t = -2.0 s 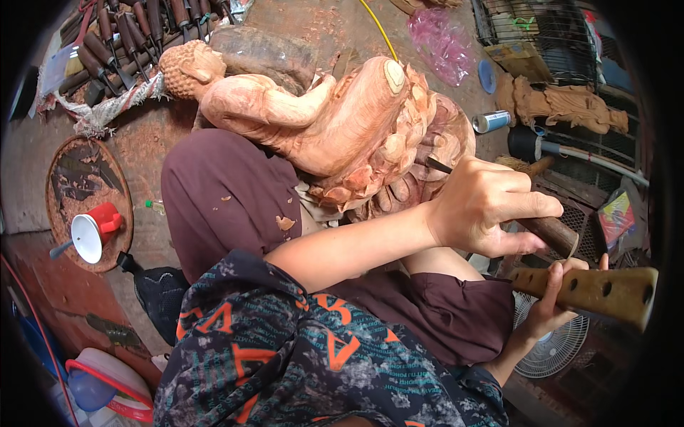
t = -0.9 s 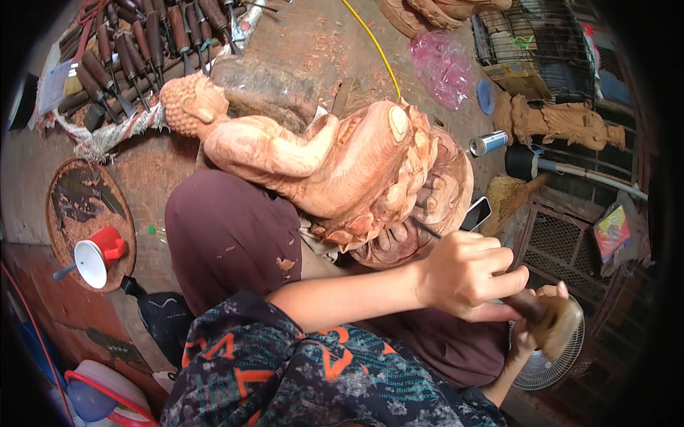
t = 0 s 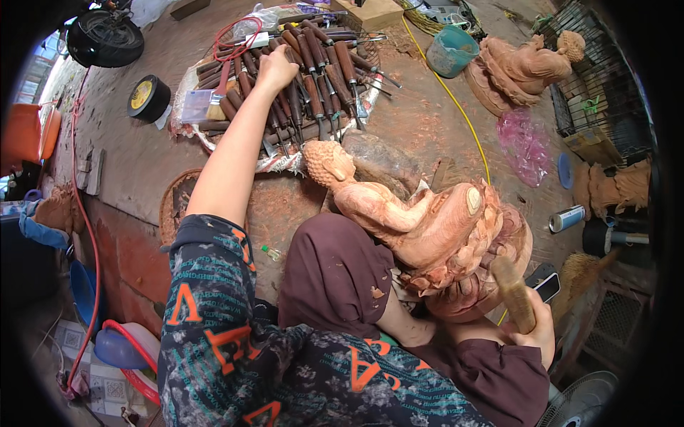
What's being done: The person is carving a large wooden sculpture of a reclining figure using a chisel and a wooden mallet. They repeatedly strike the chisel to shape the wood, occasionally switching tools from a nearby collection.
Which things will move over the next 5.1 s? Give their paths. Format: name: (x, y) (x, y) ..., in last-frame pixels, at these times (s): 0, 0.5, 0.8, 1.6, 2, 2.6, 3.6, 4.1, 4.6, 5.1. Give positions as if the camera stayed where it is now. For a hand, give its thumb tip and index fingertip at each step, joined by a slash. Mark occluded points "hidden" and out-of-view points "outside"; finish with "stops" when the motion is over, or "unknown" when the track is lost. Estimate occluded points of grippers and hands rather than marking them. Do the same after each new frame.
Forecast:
flat wooden mallet with holes: (515, 299) (555, 290) (603, 266) hidden hidden (614, 353) (639, 282) (624, 276) (633, 273) (598, 252)
narrow wood-handled gouge: hidden (253, 95) (565, 280) (527, 322) (530, 313) (541, 287) (546, 240) (545, 235) (545, 232) (539, 228)
left hand: (294, 65)/(285, 46) (266, 81)/(253, 74) (571, 304)/(589, 273) (535, 354)/(551, 333) (534, 351)/(554, 316) (561, 325)/(567, 281) (574, 248)/(569, 209) (567, 239)/(566, 200) (562, 239)/(562, 200) (558, 243)/(566, 229)
right hand: (509, 335)/(516, 284) (519, 322)/(536, 302) (542, 304)/(565, 289) (573, 364)/(613, 349) (586, 376)/(610, 356) (592, 364)/(625, 338) (611, 322)/(629, 295) (604, 316)/(624, 285) (602, 307)/(625, 267) (588, 304)/(605, 262)

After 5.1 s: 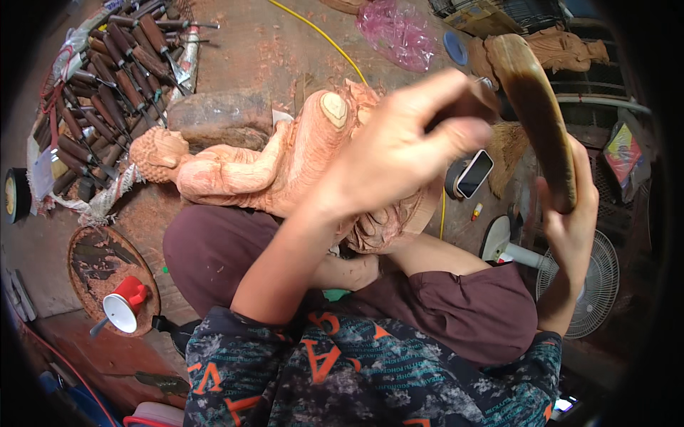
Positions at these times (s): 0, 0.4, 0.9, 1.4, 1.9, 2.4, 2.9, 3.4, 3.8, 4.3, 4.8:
flat wooden mallet with holes: (540, 123) (563, 157) (529, 155) (445, 164) (452, 161) (456, 158) (455, 157) (456, 160) (539, 129) (583, 186) (594, 179)
narrow wood-handled gouge: (449, 115) (398, 82) (403, 88) (115, 69) (90, 92) hidden hidden hidden hidden hidden hidden
wide wood-handled gouge: hidden hidden hidden hidden hidden hidden (86, 90) (78, 85) (471, 33) (506, 135) (510, 192)
left hand: (490, 130)/(492, 105) (442, 66)/(440, 51) (453, 79)/(450, 57) (124, 10)/(119, 1) (100, 81)/(97, 63) (136, 71)/(125, 55) (98, 75)/(94, 76) (89, 69)/(87, 77) (514, 9)/(508, 11) (555, 166)/(532, 156) (540, 221)/(530, 204)
right hand: (548, 185)/(554, 133) (512, 203)/(532, 159) (482, 215)/(500, 188) (433, 224)/(438, 167) (438, 213)/(451, 156) (442, 210)/(454, 153) (441, 209)/(456, 153) (440, 215)/(453, 158) (503, 182)/(514, 150) (566, 185)/(587, 132) (553, 201)/(576, 174)

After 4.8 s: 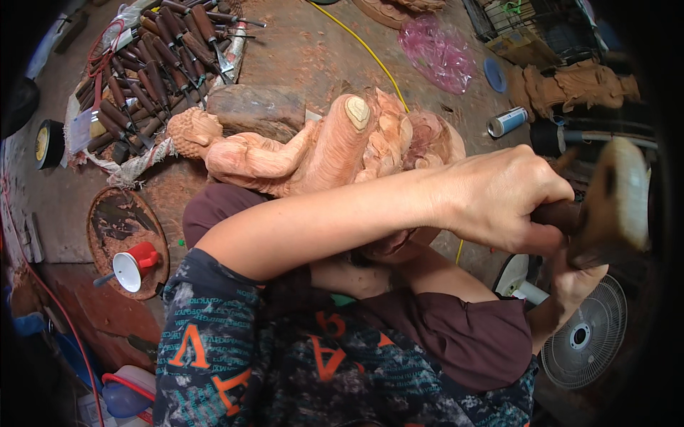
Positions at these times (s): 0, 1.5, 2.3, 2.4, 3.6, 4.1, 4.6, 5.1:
flat wooden mallet with holes: (609, 208) (596, 174) (607, 184) (606, 185) (572, 133) (561, 119) (600, 172) (560, 123)
wide wood-handled gouge: (518, 208) (514, 141) (503, 123) (502, 123) (490, 108) (474, 99) (475, 96) (470, 88)
left hand: (547, 241)/(538, 223) (563, 169)/(547, 163) (554, 143)/(538, 146) (554, 142)/(538, 145) (534, 117)/(519, 119) (515, 105)/(497, 118) (526, 100)/(510, 108) (512, 95)/(505, 96)
right hand: (566, 228)/(591, 201) (566, 208)/(592, 183) (567, 197)/(584, 164) (567, 196)/(583, 164) (573, 181)/(588, 141) (566, 167)/(578, 137) (578, 163)/(596, 115) (571, 161)/(584, 125)

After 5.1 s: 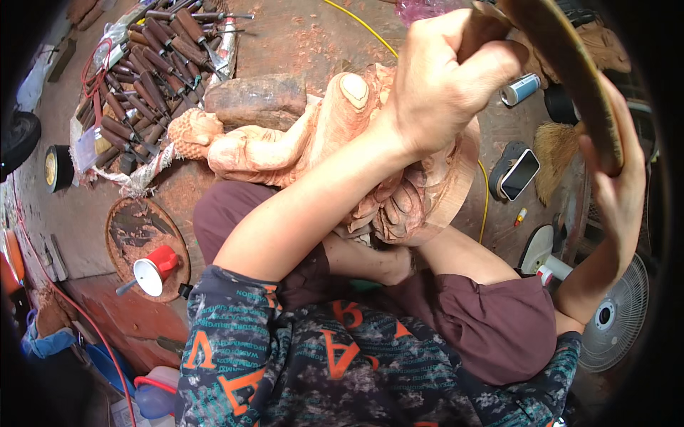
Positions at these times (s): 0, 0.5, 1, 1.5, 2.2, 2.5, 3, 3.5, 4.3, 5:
flat wooden mallet with holes: (577, 85) (632, 148) (587, 123) (563, 167) (535, 214) (613, 236) (622, 242) (636, 217) (619, 224) (572, 206)
wide wood-handled gouge: (470, 48) (419, 71) (407, 103) (386, 180) (406, 154) (537, 206) (520, 172) (525, 198) (501, 186) (460, 286)
left hand: (519, 51)/(512, 54) (487, 59)/(484, 72) (479, 79)/(461, 108) (448, 141)/(443, 145) (455, 162)/(449, 136) (552, 250)/(580, 209) (566, 212)/(576, 145) (566, 240)/(581, 179) (554, 221)/(563, 171) (495, 317)/(495, 291)
right hand: (593, 128)/(602, 87) (602, 144)/(609, 119) (598, 182)/(610, 123) (578, 242)/(613, 198) (572, 256)/(594, 214) (569, 252)/(591, 228) (586, 231)/(623, 198) (585, 229)/(618, 199) (575, 233)/(596, 209) (543, 251)/(559, 210)

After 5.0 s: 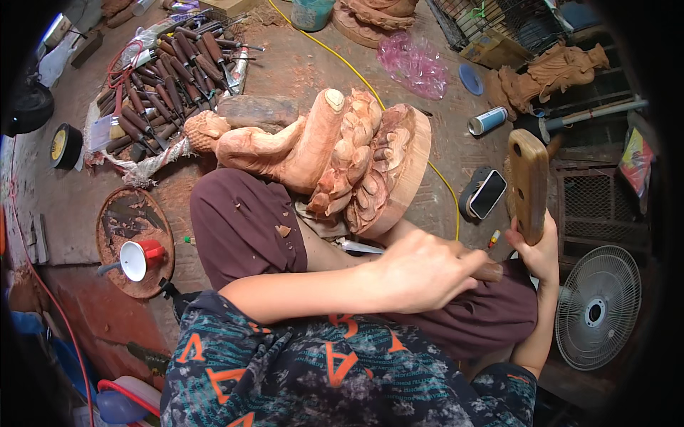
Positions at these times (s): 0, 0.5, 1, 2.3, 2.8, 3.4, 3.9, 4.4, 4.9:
flat wooden mallet with holes: (527, 190) (461, 227) (456, 235) (465, 224) (512, 130) (586, 176) (589, 199) (604, 215) (467, 208)
wide wood-handled gouge: (427, 259) (200, 124) (150, 101) hidden hidden hidden hidden hidden hidden
thin wood-handled chisel: hidden hidden hidden (165, 70) (481, 170) (472, 143) (468, 151) (461, 147) (381, 38)
left hand: (467, 285)/(462, 261) (218, 118)/(217, 100) (160, 96)/(154, 79) (186, 59)/(173, 57) (529, 181)/(542, 149) (535, 144)/(511, 119) (515, 146)/(504, 129) (502, 141)/(490, 122) (402, 36)/(386, 32)
right hand: (507, 235)/(515, 196) (487, 252)/(479, 220) (481, 265)/(473, 230) (485, 257)/(480, 218) (507, 220)/(518, 188) (555, 202)/(569, 165) (552, 199)/(580, 160) (562, 217)/(582, 185) (471, 210)/(475, 170)

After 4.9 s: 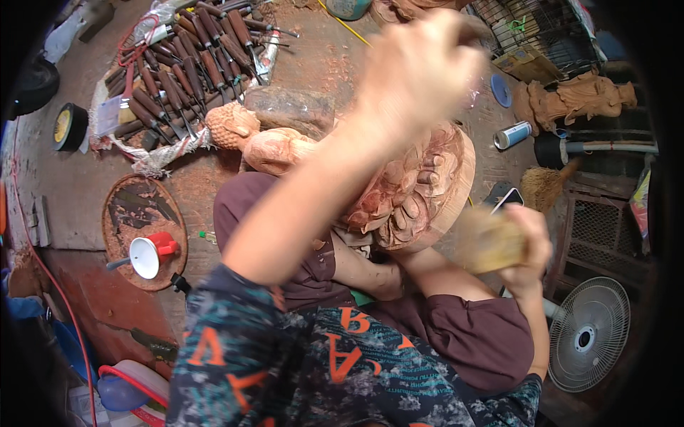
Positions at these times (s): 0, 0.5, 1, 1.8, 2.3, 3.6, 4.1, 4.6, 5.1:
flat wooden mallet with holes: (494, 240) (437, 230) (485, 218) (604, 239) (615, 233) (602, 239) (565, 233) (607, 248) (581, 229)
thin wood-handled chisel: (438, 53) (269, 102) (364, 80) (515, 175) (505, 167) (494, 195) (484, 207) (492, 222) (478, 199)
left hand: (463, 57)/(444, 46) (314, 116)/(290, 98) (422, 77)/(402, 63) (557, 175)/(556, 159) (540, 160)/(538, 142) (530, 206)/(528, 192) (522, 221)/(514, 208) (532, 251)/(520, 234) (525, 202)/(506, 201)
right hand: (495, 240)/(509, 208) (442, 231)/(436, 210) (489, 238)/(500, 204) (574, 240)/(599, 209) (572, 242)/(597, 212) (568, 254)/(594, 227) (565, 258)/(579, 237) (561, 253)/(589, 223) (576, 250)/(600, 221)

